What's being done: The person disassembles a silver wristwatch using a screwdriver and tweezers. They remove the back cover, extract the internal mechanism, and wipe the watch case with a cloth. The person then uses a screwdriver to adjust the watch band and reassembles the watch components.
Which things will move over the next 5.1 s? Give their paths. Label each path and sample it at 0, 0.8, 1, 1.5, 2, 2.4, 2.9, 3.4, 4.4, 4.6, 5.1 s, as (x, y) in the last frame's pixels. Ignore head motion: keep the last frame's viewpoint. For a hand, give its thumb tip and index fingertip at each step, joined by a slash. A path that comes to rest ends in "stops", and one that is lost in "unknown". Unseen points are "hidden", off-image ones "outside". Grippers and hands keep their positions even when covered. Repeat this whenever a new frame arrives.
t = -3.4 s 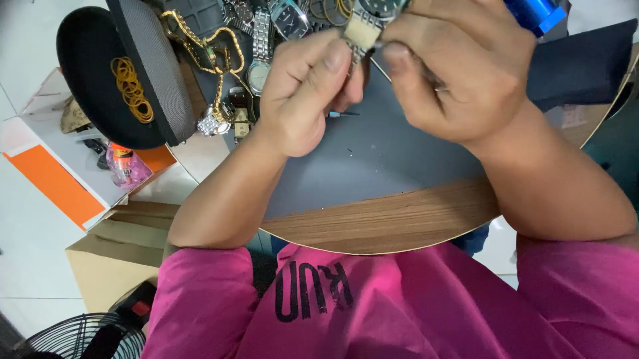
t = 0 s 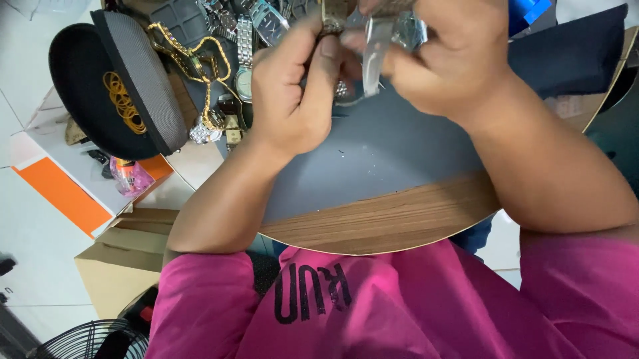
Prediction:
silver metal-band wristwatch: (367, 42) (358, 8) (350, 0) (348, 1) outside (339, 1) (323, 26) (316, 41) (300, 38) (313, 37) (342, 55)
left hand: (328, 41)/(351, 26) (334, 58)/outside (335, 60)/(344, 3) (331, 60)/(333, 63) (328, 53)/(344, 10) (324, 55)/(338, 42) (307, 25)/(323, 51) (299, 43)/(341, 14) (297, 40)/outside (296, 42)/outside (333, 81)/(348, 2)

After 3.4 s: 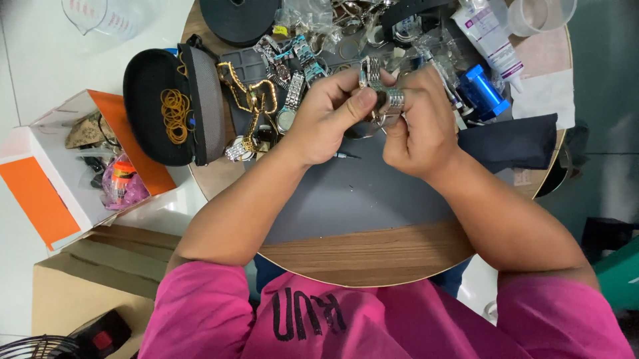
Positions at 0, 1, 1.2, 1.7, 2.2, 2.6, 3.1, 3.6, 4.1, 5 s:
silver metal-band wristwatch: (377, 96) (369, 91) (377, 93) (393, 107) (393, 103) (385, 99) (380, 98) (382, 106) (384, 106) (395, 114)
left hand: (370, 94)/(392, 83) (372, 92)/(384, 68) (371, 93)/(385, 64) (388, 121)/(401, 77) (385, 114)/(401, 77) (373, 104)/(393, 78) (368, 104)/(384, 80) (373, 119)/(387, 91) (379, 120)/(387, 89) (390, 130)/(393, 93)
right hand: (394, 114)/(387, 100) (391, 115)/(420, 112) (421, 89)/(442, 77) (408, 96)/(449, 62) (410, 100)/(444, 95) (409, 107)/(444, 89) (391, 119)/(419, 100) (399, 114)/(423, 105) (401, 111)/(413, 111) (413, 105)/(460, 68)

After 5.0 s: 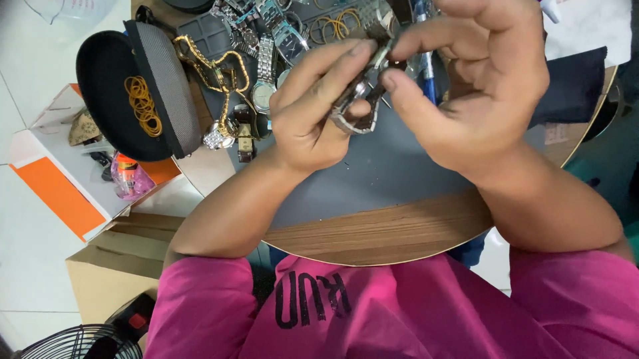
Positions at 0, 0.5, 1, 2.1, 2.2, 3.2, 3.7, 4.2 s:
silver metal-band wristwatch: (365, 85) (386, 78) (389, 75) (348, 101) (340, 90) (342, 98) (340, 103) (333, 87)
left hand: (362, 107)/(362, 54) (379, 102)/(388, 57) (338, 82)/(368, 44) (339, 77)/(341, 70) (331, 73)/(335, 58) (334, 56)/(338, 84) (333, 60)/(332, 86) (319, 53)/(334, 61)
right hand: (390, 68)/(447, 7) (406, 47)/(446, 30) (414, 59)/(447, 48) (362, 100)/(380, 102) (355, 93)/(370, 52) (353, 85)/(365, 104) (351, 95)/(367, 111) (337, 94)/(351, 76)

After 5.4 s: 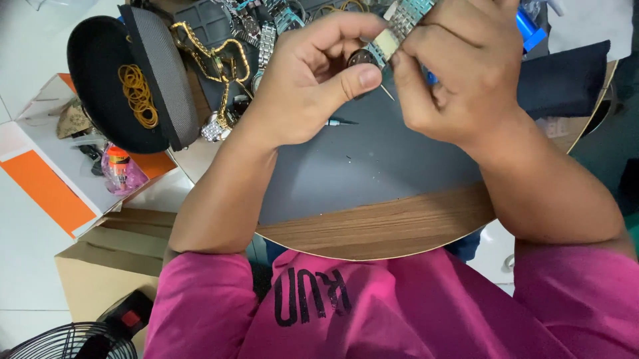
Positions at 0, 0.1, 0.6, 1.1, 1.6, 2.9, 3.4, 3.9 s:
silver metal-band wristwatch: (382, 48) (381, 48) (372, 43) (306, 43) (313, 53) (364, 66) (350, 78) (351, 104)
silver precision screwdriver: (335, 123) (335, 123) (335, 123) (335, 123) (300, 120) (456, 20) (431, 32) (409, 43)
left hand: (380, 71)/(387, 40) (378, 69)/(387, 42) (383, 76)/(378, 15) outside/(297, 15) (291, 9)/outside (339, 40)/(377, 16) (349, 56)/(398, 49) (355, 91)/(395, 96)
right hand: (404, 41)/(416, 61) (406, 40)/(416, 68) (409, 20)/(416, 44) outside/(498, 36) (321, 130)/(331, 127) (413, 26)/(479, 14) unknown

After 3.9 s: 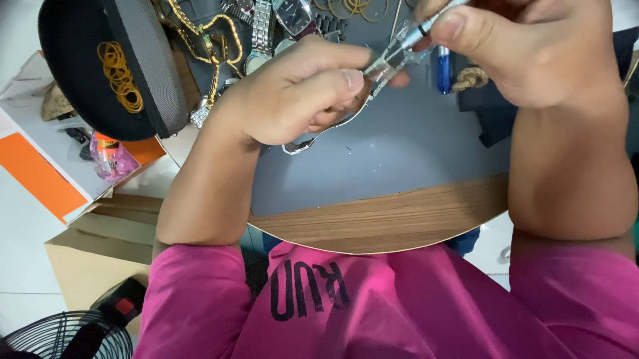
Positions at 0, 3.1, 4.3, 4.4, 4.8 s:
silver metal-band wristwatch: (354, 95) (360, 56) (344, 26) (349, 25) (370, 25)
silver precision screwdriver: (427, 26) (412, 40) hidden hidden (407, 8)
left hand: (359, 80)/(404, 86) (365, 16)/(365, 33) outside/(331, 7) outside/(332, 1) outside/(340, 17)
right hand: (436, 18)/(441, 29) (440, 6)/(423, 23) (491, 23)/(458, 4) (426, 21)/(441, 20) (401, 12)/outside

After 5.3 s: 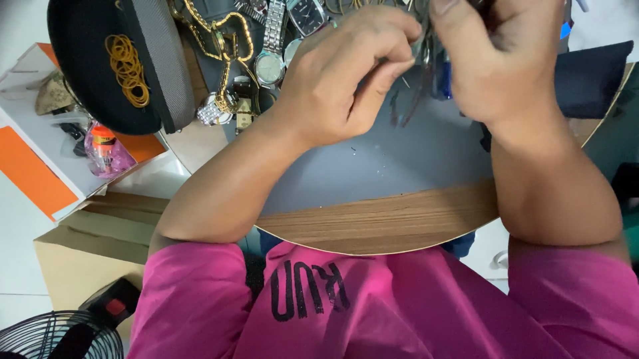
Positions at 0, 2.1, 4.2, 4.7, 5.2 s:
silver metal-band wristwatch: (417, 55) (333, 16) (393, 50) (395, 51) (370, 54)
left hand: (397, 53)/(398, 62) outside (380, 68)/(362, 80) (380, 69)/(368, 80) (360, 66)/(344, 89)
right hand: outside/(476, 30) outside unknown

